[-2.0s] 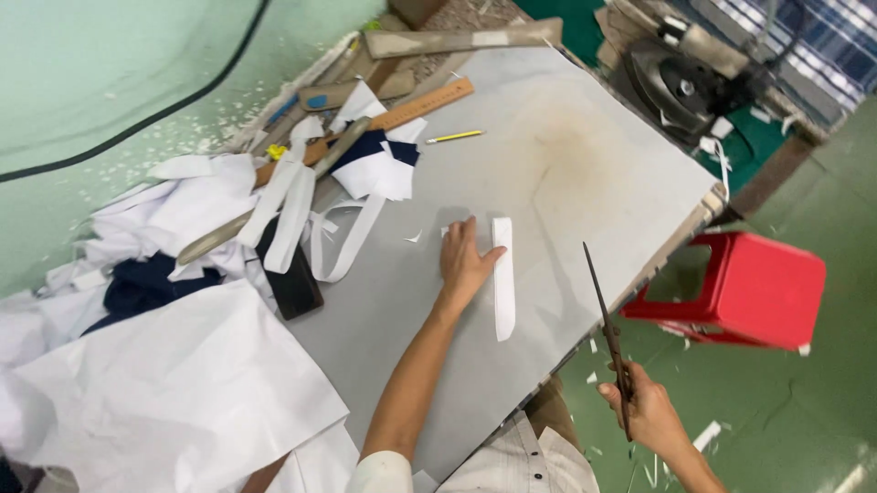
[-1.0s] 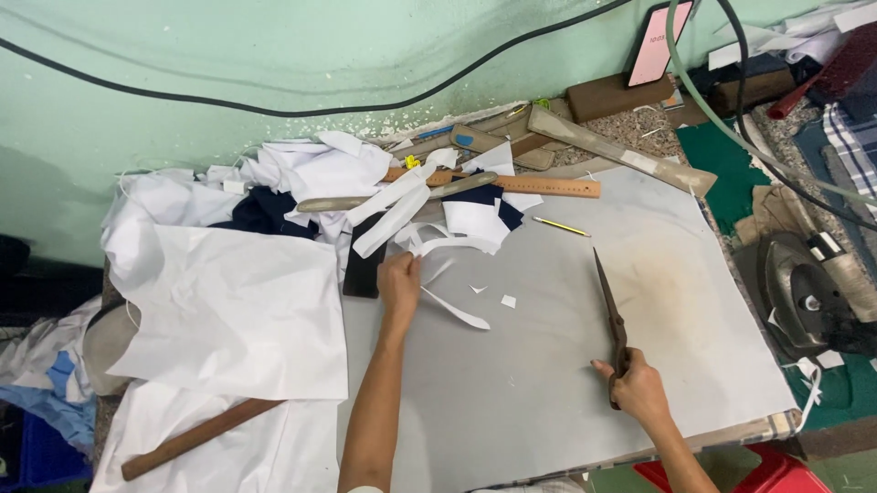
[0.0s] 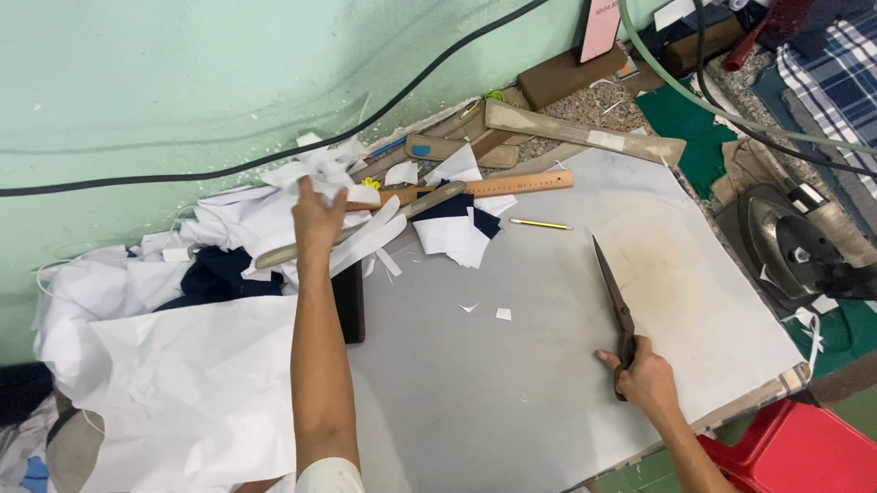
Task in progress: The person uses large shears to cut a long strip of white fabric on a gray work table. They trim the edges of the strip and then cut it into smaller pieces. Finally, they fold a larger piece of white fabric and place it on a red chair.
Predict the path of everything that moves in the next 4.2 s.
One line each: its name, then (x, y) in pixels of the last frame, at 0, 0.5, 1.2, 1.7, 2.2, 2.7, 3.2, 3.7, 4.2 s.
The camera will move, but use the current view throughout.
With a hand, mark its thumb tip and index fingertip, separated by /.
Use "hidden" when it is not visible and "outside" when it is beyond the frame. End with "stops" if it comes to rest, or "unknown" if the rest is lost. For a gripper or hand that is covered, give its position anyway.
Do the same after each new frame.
large dark metal shears: (621, 315) (664, 282) (621, 253) hidden hidden hidden (753, 490) stops
narrow white fabric strip: (326, 170) (378, 173) stops
large white fabric sheet: (185, 404) (185, 404) (185, 404) (185, 404) outside (458, 360) (444, 363) (481, 370) (506, 397)
dark brown wooden ruler: (258, 486) (258, 486) (258, 486) outside outside (268, 462) (250, 479) stops
left hand: (329, 183)/(313, 182) (615, 373)/(609, 333) (458, 453)/(450, 444) (261, 460)/(233, 445) outside (291, 427)/(280, 406) outside/(384, 461) (386, 431)/(340, 439) (356, 393)/(312, 389)
right hand: (597, 354)/(631, 356) (640, 323)/(653, 308) (615, 256)/(609, 233) (381, 419)/(382, 365) (356, 406)/(356, 402) (600, 263)/(627, 239) (494, 360)/(471, 280) (550, 344)/(533, 336) (617, 397)/(683, 374)

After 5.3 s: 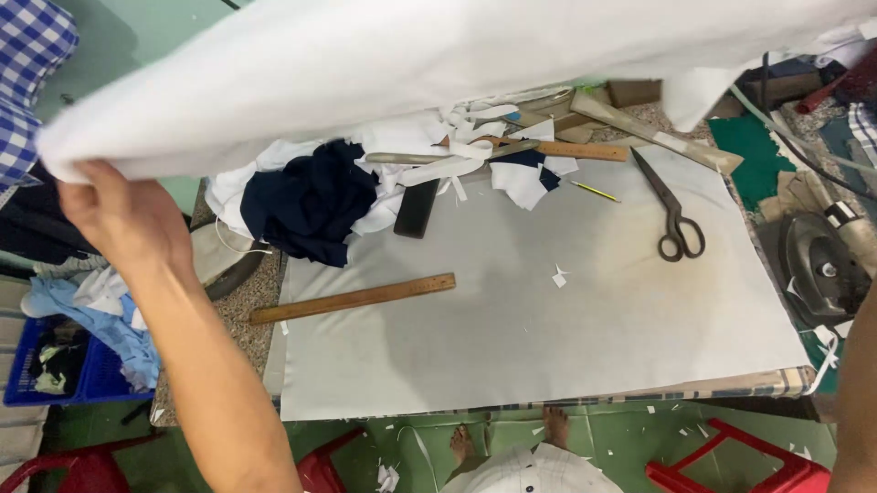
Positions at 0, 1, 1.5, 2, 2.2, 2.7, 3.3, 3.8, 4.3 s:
large white fabric sheet: (438, 62) (498, 268) (485, 264) (477, 272) (481, 270) (478, 273) (483, 294) (490, 274) (423, 256)
left hand: (105, 157)/(115, 138) (330, 396)/(313, 382) (450, 320)/(435, 299) (412, 307)/(408, 301) (437, 295)/(441, 297) (395, 357)/(373, 334) (352, 388)/(356, 379) (478, 312)/(460, 285) (463, 318)/(452, 296)
right hand: (766, 60)/(758, 60) (648, 323)/(675, 313) (614, 217)/(611, 203) (525, 339)/(504, 321) (536, 332)/(525, 311) (590, 382)/(572, 341) (635, 352)/(608, 341) (572, 297)/(594, 269) (479, 270)/(496, 230)

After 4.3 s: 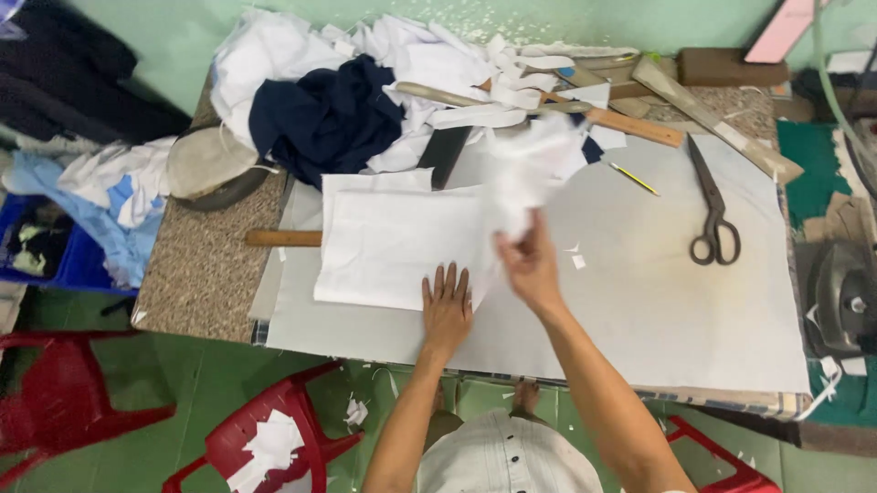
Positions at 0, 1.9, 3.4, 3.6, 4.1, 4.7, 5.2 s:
crumpled navy fabric: (326, 118) (326, 118) (357, 159) (353, 155) (384, 139) (371, 138) (326, 129)
left hand: (468, 297)/(460, 273) (265, 383)/(256, 376) (325, 239)/(298, 224) (328, 229)/(301, 212) (322, 137)/(281, 112) (322, 184)/(304, 158) (298, 285)/(273, 273)

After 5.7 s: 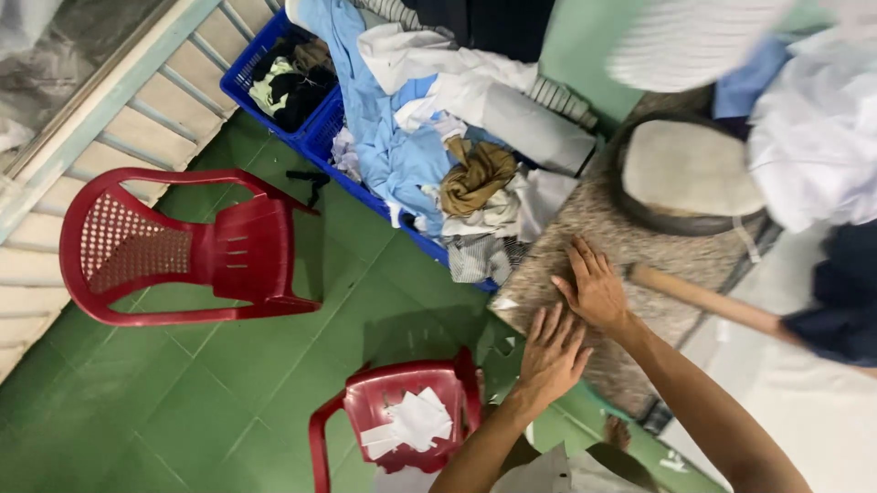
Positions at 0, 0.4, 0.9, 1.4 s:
small white fabric piece: (544, 201) (544, 201) (541, 249) (463, 223)
left hand: (592, 353)/(584, 324) (504, 290)/(498, 278) (526, 249)/(509, 242) (428, 230)/(426, 223)
right hand: (558, 278)/(572, 245) (552, 272)/(566, 247) (538, 256)/(544, 250) (522, 257)/(542, 236)

